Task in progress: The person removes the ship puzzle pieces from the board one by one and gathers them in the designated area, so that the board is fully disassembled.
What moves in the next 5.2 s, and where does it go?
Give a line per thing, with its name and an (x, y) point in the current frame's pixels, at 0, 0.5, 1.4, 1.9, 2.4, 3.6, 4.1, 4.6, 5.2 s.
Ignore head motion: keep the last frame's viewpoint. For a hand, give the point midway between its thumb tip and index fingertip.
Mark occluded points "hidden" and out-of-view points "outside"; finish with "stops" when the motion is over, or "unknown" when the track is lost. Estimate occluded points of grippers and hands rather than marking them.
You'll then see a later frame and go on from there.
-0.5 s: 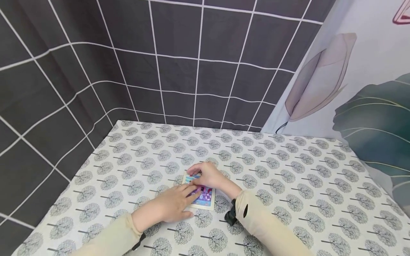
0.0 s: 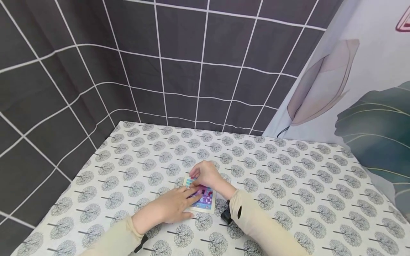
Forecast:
teal and white puzzle piece: (190, 182) (190, 182) (190, 182) (190, 182) (190, 180) (189, 182) (195, 181) (209, 183) (218, 185)
right hand: (192, 183) (191, 183) (192, 182) (193, 181) (193, 183) (191, 182) (197, 180) (210, 182) (221, 184)

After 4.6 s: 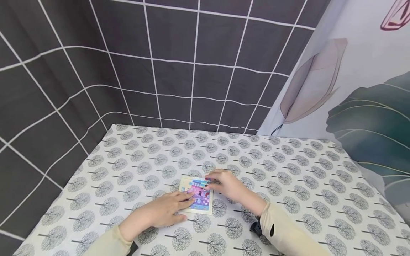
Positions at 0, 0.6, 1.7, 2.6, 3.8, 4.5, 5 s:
teal and white puzzle piece: (206, 184) (215, 186) (222, 186) stops
right hand: (207, 183) (218, 184) (224, 188) (226, 189) (214, 180) (199, 185) (194, 187)

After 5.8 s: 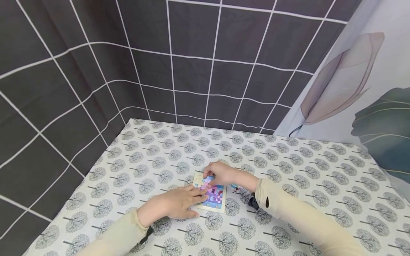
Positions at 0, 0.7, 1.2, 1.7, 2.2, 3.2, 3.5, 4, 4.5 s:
blue and pink puzzle piece: (209, 180) (209, 180) (210, 181) (209, 181) (216, 180) (235, 185) (239, 185) (248, 188) (256, 189)
right hand: (208, 184) (210, 184) (211, 183) (210, 183) (217, 181) (236, 188) (240, 188) (250, 191) (256, 191)

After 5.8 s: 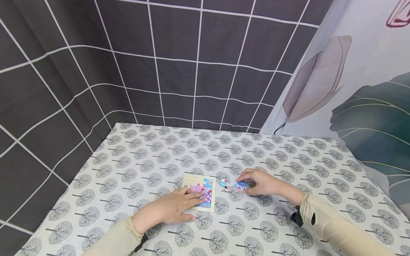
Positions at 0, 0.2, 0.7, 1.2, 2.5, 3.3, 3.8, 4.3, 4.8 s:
right hand: (243, 188) (243, 187) (243, 177) (231, 171) (207, 182) (204, 185) (204, 186) (206, 185) (207, 184)

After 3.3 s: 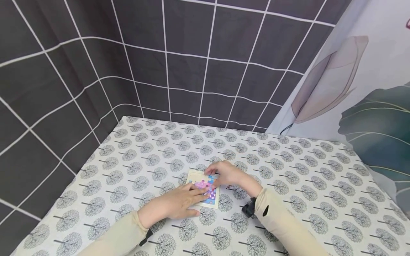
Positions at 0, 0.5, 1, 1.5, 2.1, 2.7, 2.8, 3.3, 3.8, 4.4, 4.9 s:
sky blue puzzle piece: (212, 178) (212, 178) (213, 177) (213, 178) (212, 179) (215, 181) (216, 181) (227, 176) (239, 179) (254, 181) (263, 185)
right hand: (210, 182) (209, 183) (211, 182) (213, 181) (211, 183) (216, 184) (216, 183) (226, 179) (239, 181) (255, 185) (263, 188)

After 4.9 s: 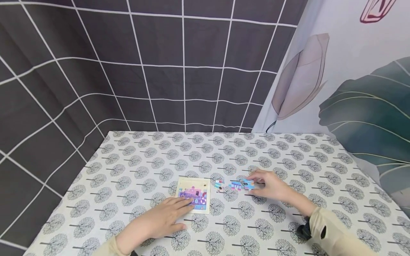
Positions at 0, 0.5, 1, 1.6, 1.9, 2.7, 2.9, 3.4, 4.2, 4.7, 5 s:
right hand: (251, 187) (258, 183) (257, 187) (256, 190) (256, 189) (256, 188) (253, 185) (237, 183) (215, 179) (202, 179) (195, 182)

